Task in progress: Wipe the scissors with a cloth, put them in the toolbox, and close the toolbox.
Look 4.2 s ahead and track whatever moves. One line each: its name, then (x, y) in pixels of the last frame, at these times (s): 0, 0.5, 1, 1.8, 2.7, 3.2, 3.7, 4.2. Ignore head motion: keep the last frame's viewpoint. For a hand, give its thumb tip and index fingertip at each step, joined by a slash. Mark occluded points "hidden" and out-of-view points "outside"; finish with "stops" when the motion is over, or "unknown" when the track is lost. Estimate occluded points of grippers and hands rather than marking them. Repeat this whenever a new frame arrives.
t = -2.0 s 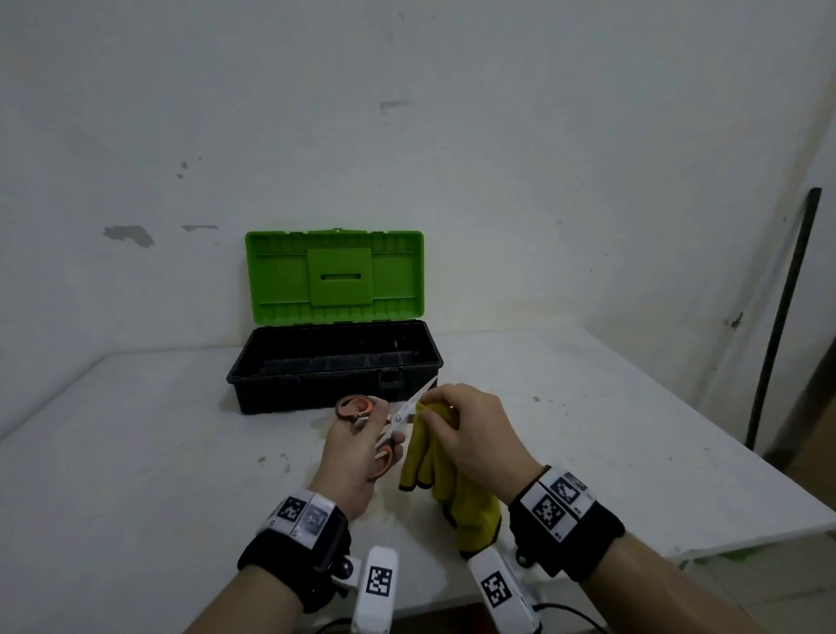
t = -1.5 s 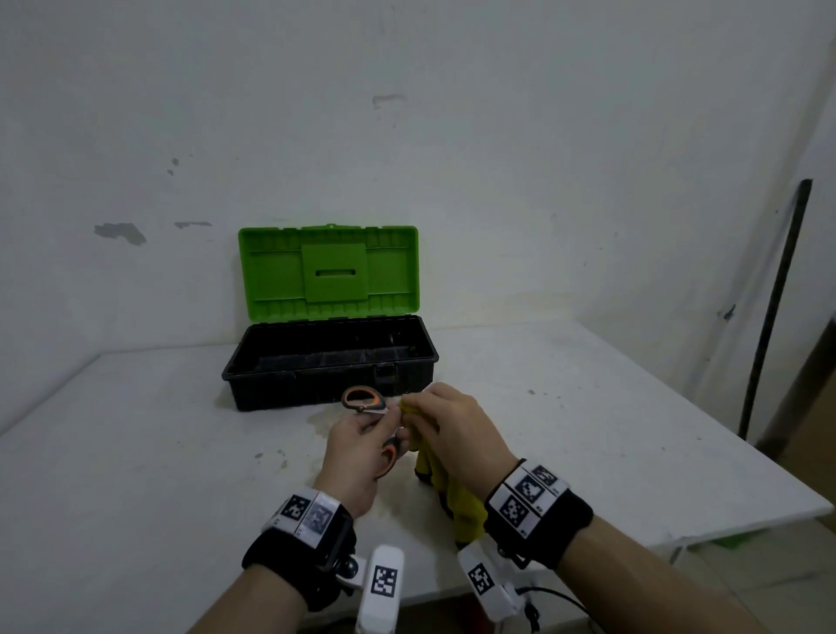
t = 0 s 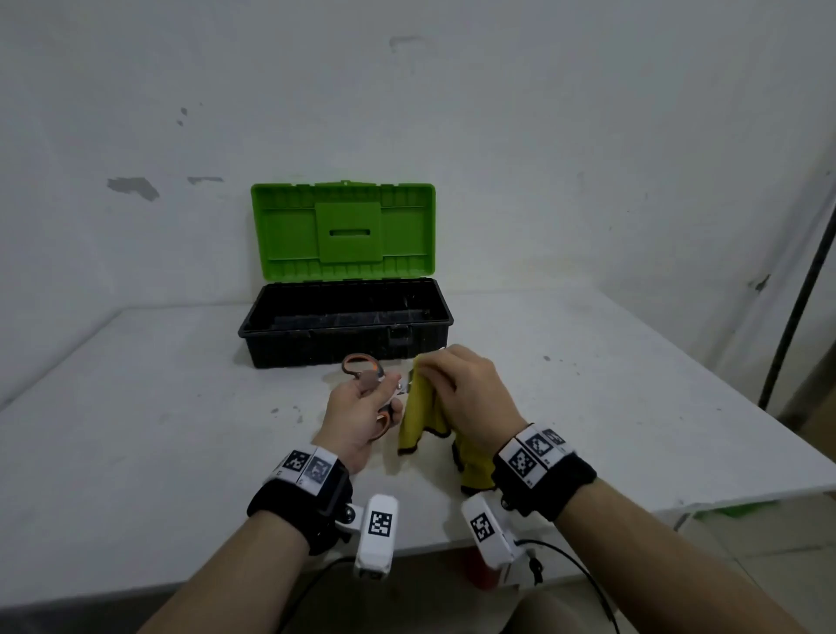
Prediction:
yellow cloth: (440, 425) (445, 427) (445, 412) (440, 406) (436, 431) (442, 437) (442, 440) (434, 432)
left hand: (397, 376)/(397, 383) (402, 368)/(407, 373) (400, 370)/(402, 385) (398, 367)/(404, 375) (385, 366)/(397, 375) (374, 359)/(395, 367) (377, 357)/(400, 363) (376, 356)/(399, 360)
right hand: (428, 367)/(419, 364) (422, 369)/(413, 369) (435, 350)/(427, 355) (434, 355)/(426, 357) (407, 371)/(398, 375) (401, 376)/(394, 384) (403, 378)/(396, 384) (404, 373)/(409, 373)

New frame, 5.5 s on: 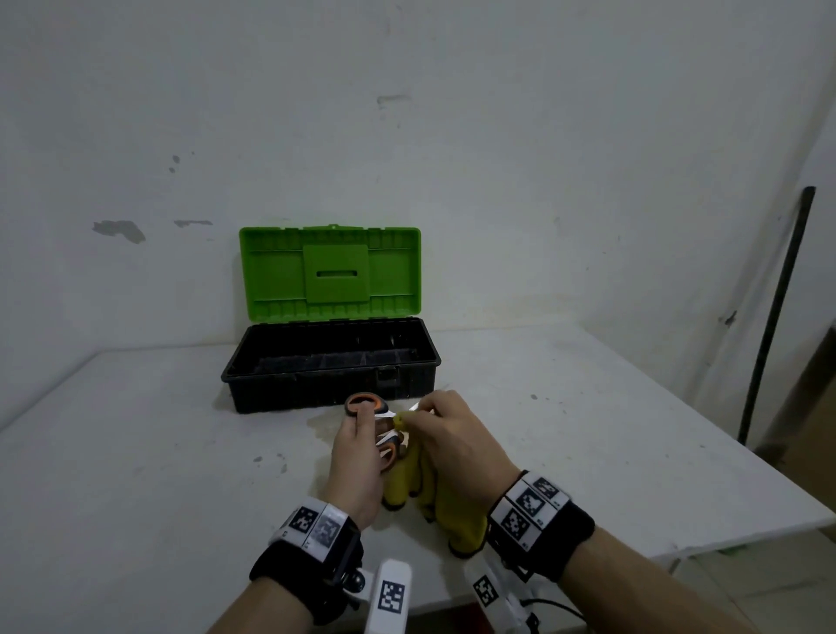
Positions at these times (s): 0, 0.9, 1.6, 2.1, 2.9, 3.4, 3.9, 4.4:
orange-handled scissors: (388, 424) (388, 419) (376, 397) (381, 389) (405, 373) (408, 367) (396, 367) (360, 331)
yellow cloth: (435, 486) (428, 491) (481, 456) (471, 433) (478, 448) stops
left hand: (367, 401)/(388, 404) (360, 399)/(381, 402) (341, 384)/(363, 387) (350, 378)/(369, 380) (374, 371)/(394, 371) (386, 392)/(395, 387) (380, 389)/(386, 389) (323, 336)/(325, 330)
right hand: (395, 449)/(403, 428) (409, 425)/(402, 424) (482, 379)/(471, 383) (470, 384)/(469, 380) (409, 400)/(407, 418) (429, 372)/(432, 397) (393, 376)/(417, 377) (354, 337)/(375, 358)

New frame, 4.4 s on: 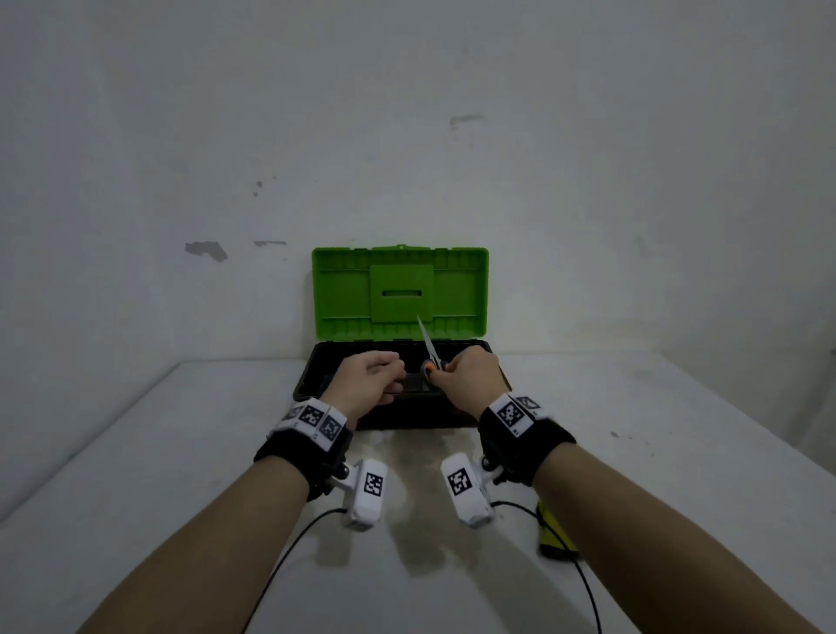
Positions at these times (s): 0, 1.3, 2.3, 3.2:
orange-handled scissors: (434, 358) hidden (346, 400) hidden
green toolbox lid: (400, 293) (400, 293) (401, 292) (404, 359)
left hand: (397, 361)/(397, 355) (300, 381)/(308, 381) (304, 251)/(321, 265) (311, 380)/(301, 369)
right hand: (428, 364)/(449, 387) (339, 384)/(355, 385) (491, 252)/(485, 281) (469, 364)/(485, 363)

